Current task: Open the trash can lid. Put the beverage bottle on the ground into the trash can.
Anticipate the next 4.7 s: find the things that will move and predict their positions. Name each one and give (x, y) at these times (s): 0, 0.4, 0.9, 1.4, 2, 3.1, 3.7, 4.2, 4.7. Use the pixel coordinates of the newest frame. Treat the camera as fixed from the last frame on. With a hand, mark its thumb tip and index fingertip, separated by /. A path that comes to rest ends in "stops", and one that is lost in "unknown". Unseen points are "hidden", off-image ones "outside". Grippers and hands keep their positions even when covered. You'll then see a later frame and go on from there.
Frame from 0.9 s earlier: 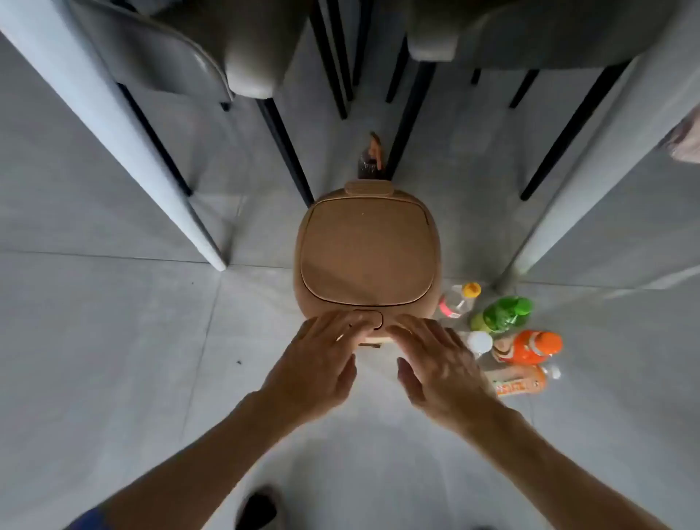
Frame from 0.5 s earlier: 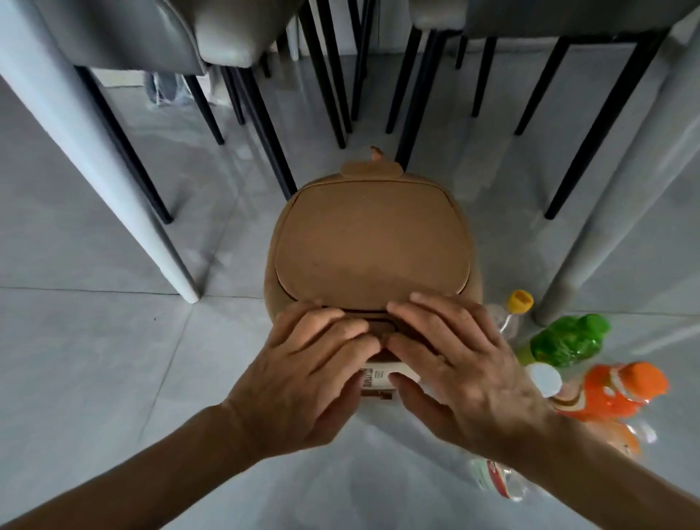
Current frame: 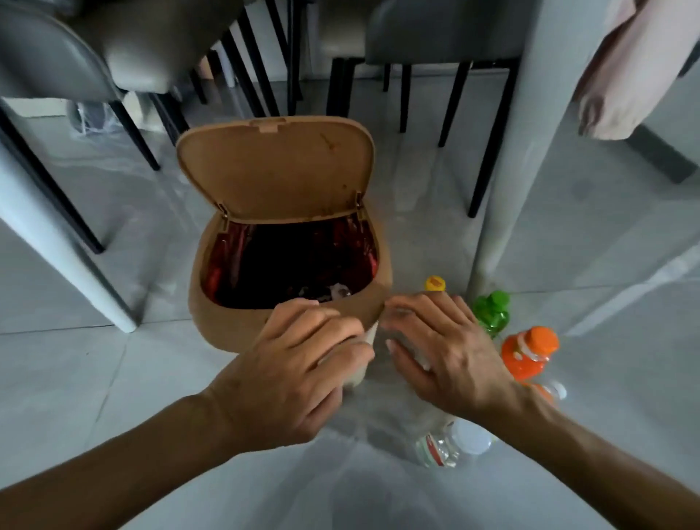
clear bottle with yellow cap and red label: (434, 288) (402, 267) (345, 230) (256, 172) (256, 270) (254, 261) stops
clear bottle with white cap and cream-and-red label: (451, 362) (451, 362) (472, 360) (451, 143) (316, 270) (328, 264) stops
clear bottle with white cap and red-and-green label: (451, 443) (451, 443) (451, 443) (451, 443) hidden (443, 380) (238, 267) (239, 282) (245, 293)
orange bottle with orange cap: (525, 355) (525, 355) (525, 355) (525, 355) (525, 355) (502, 333) (334, 183) (294, 235) (342, 280)
left hand: (338, 371)/(360, 346) (442, 321)/(463, 276) (487, 283)/(485, 263) (290, 84)/(267, 40) (261, 220)/(267, 206) (468, 358)/(463, 335) (241, 244)/(245, 209) (245, 270)/(256, 250) (313, 252)/(323, 238)
right hand: (392, 334)/(390, 320) (455, 370)/(453, 344) (471, 345)/(473, 317) (525, 79)/(558, 35) (334, 225)/(338, 222) (517, 301)/(526, 264) (348, 139)/(389, 105) (274, 185)/(292, 166) (362, 239)/(357, 243)

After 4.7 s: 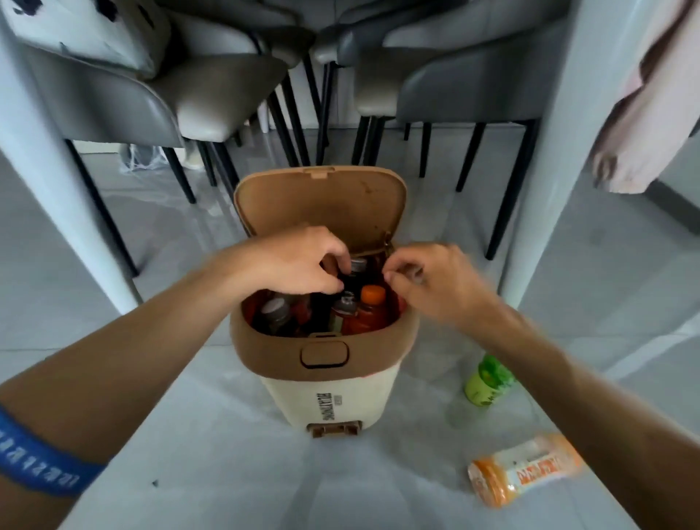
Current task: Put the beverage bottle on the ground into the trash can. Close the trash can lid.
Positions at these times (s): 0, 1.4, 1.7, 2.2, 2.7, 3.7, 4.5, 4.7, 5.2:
brown trash can lid: (322, 204) (322, 204) (322, 204) (322, 204) (322, 204) (322, 204) (322, 204) (322, 204) (325, 276)
green bottle with green cap: (491, 378) (461, 189) (301, 214) (286, 323) (289, 322) (312, 304) (315, 304) (315, 304) hidden
orange-and-white bottle with white cap: (528, 469) (507, 275) (441, 194) (328, 230) (327, 268) (329, 285) (309, 266) (309, 266) hidden
left hand: (343, 285)/(352, 273) (485, 154)/(479, 126) (320, 143)/(322, 124) (285, 329)/(287, 318) (288, 286)/(295, 266) (308, 271)/(315, 262) (264, 206)/(267, 202) (240, 173)/(227, 125) (288, 321)/(282, 328)
right hand: (390, 275)/(384, 279) (517, 223)/(570, 181) (451, 155)/(539, 88) (331, 223)/(380, 155) (351, 242)/(356, 218) (323, 270)/(333, 271) (376, 206)/(372, 177) (349, 195)/(363, 152) (349, 319)/(358, 326)

